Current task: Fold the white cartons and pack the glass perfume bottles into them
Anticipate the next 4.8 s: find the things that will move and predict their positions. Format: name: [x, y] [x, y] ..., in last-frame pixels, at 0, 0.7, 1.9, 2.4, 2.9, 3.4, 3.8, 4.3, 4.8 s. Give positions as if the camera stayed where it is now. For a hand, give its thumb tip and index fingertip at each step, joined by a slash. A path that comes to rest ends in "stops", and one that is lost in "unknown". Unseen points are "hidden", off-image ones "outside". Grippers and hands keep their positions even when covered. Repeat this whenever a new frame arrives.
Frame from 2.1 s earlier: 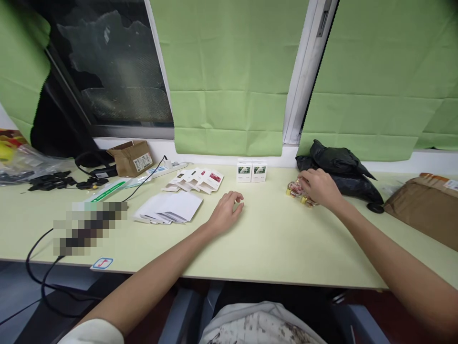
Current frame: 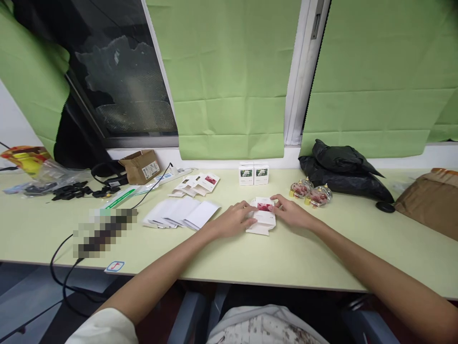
white carton with red flower picture: [263, 215] [259, 209] [258, 210] [256, 209] [254, 205] [252, 204] [251, 207] [257, 203] [255, 204]
left hand: [257, 220]/[260, 211] [217, 212]/[205, 200] [258, 222]/[260, 210] [258, 222]/[260, 210] [256, 220]/[260, 209] [255, 217]/[258, 205] [256, 210]/[243, 194] [254, 209]/[248, 191] [248, 200]/[244, 192]
right hand: [270, 206]/[269, 202] [268, 219]/[267, 199] [269, 216]/[266, 210] [268, 219]/[267, 217] [269, 218]/[266, 220] [267, 213]/[260, 207] [263, 217]/[262, 207] [267, 210]/[265, 198] [266, 209]/[268, 199]

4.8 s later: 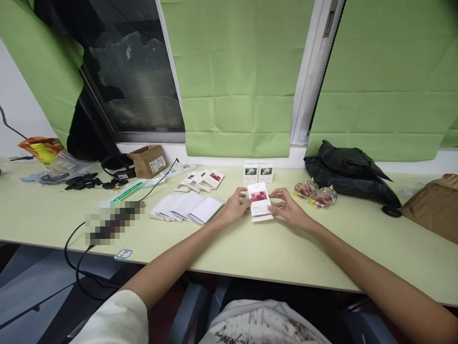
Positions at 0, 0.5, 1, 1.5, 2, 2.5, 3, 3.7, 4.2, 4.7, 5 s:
white carton with red flower picture: [259, 202] [259, 204] [256, 202] [255, 201] [259, 198] [258, 195] [266, 193] [270, 193] stops
white carton with red flower picture: [213, 179] [213, 179] [213, 179] [213, 179] [213, 179] [213, 179] [214, 179] [245, 197] [242, 194] stops
left hand: [252, 198]/[249, 189] [251, 220]/[262, 210] [253, 218]/[257, 208] [253, 214]/[258, 204] [257, 206]/[253, 195] [254, 201]/[254, 195] [219, 179]/[211, 176] [250, 198]/[243, 192] [273, 210]/[273, 199] stops
right hand: [270, 207]/[272, 197] [272, 219]/[270, 216] [272, 215]/[267, 217] [269, 210]/[262, 204] [266, 207]/[265, 195] [265, 201]/[264, 201] [273, 202]/[268, 199] [286, 205]/[278, 193] [281, 202]/[283, 207] stops

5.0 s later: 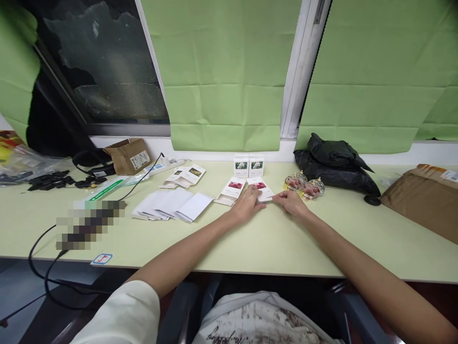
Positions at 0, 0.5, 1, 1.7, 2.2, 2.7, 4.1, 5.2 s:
white carton with red flower picture: [232, 190] [232, 190] [232, 190] [232, 190] [232, 190] [235, 192] [238, 200] [237, 198]
left hand: [265, 206]/[263, 194] [266, 202]/[263, 195] [264, 202]/[262, 195] [262, 199]/[261, 192] [260, 195]/[264, 191] [224, 203]/[234, 195] [236, 213]/[241, 207] [238, 213]/[243, 204]
right hand: [271, 197]/[275, 200] [271, 196]/[277, 197] [271, 195]/[273, 194] [271, 194]/[270, 191] [271, 194]/[271, 196] [268, 197]/[264, 193] [252, 217]/[248, 212] [252, 209]/[247, 210]

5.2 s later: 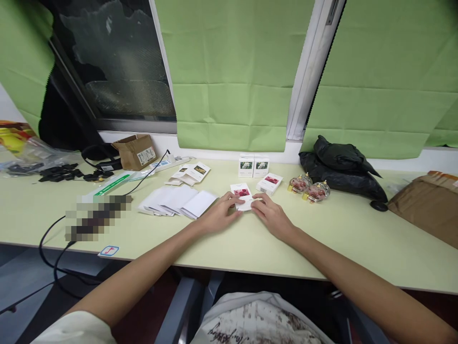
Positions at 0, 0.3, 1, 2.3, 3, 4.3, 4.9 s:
white carton with red flower picture: [242, 197] [242, 196] [242, 196] [242, 195] [245, 195] [245, 185] [247, 188]
left hand: [242, 212]/[247, 203] [243, 211]/[247, 202] [241, 210]/[248, 203] [242, 209]/[247, 201] [242, 194]/[232, 185] [254, 199]/[229, 176] [254, 197]/[232, 183]
right hand: [256, 209]/[251, 209] [257, 211]/[249, 209] [256, 208]/[250, 205] [260, 212]/[248, 211] [256, 204]/[253, 201] [261, 196]/[264, 198] [262, 194]/[265, 194]

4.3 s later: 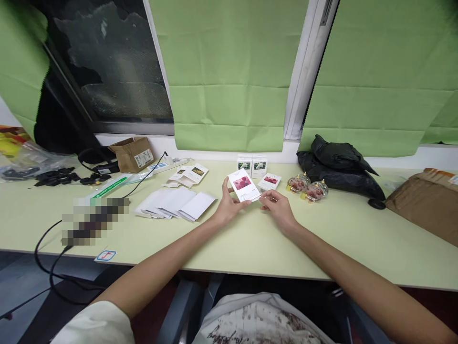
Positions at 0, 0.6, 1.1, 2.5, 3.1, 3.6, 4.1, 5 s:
white folded cardboard insert: [198, 205] [198, 205] [198, 205] [246, 208] [248, 215] [245, 205] [258, 194] [273, 193]
left hand: [252, 200]/[227, 178] [252, 198]/[231, 184] [246, 199]/[242, 187] [250, 213]/[244, 197] [237, 193]/[243, 196] [232, 195]/[234, 195] [256, 203]/[243, 192] [253, 183]/[239, 181]
right hand: [259, 197]/[262, 198] [260, 195]/[264, 195] [268, 192]/[264, 182] [251, 210]/[249, 204] [263, 211]/[259, 204] [259, 219]/[260, 215] [266, 206]/[273, 182] [274, 196]/[272, 192]

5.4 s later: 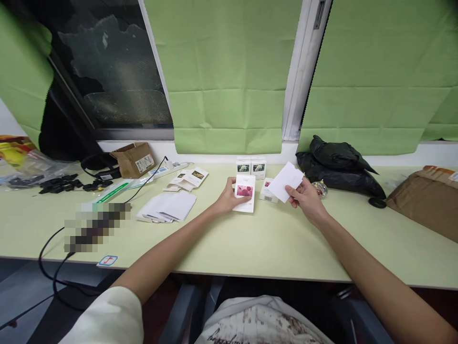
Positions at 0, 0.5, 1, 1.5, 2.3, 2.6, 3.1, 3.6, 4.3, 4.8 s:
white carton with red flower picture: [245, 193] [257, 215] [258, 216] [257, 215] [257, 219] [259, 222] [248, 207] [234, 193] stops
white folded cardboard insert: [286, 182] [264, 194] [266, 201] [260, 205] [260, 210] [257, 216] [252, 197] hidden hidden hidden
white folded cardboard insert: [177, 205] [177, 205] [177, 205] [177, 205] [177, 205] [177, 205] [177, 205] [177, 205] [186, 203] [218, 219]
left hand: [252, 197]/[242, 182] [255, 226]/[254, 214] [250, 225]/[238, 215] [247, 223]/[244, 214] [245, 221]/[252, 213] [249, 226]/[252, 214] [246, 210]/[238, 193] [225, 184]/[221, 180] [200, 212]/[191, 208] [223, 228]/[214, 213]
right hand: [286, 186]/[290, 181] [268, 200]/[269, 194] [271, 206]/[267, 202] [267, 208]/[261, 198] [268, 212]/[265, 213] [267, 218]/[265, 218] [272, 206]/[266, 188] [268, 203]/[265, 194] [269, 213]/[261, 200] [250, 236]/[241, 229]

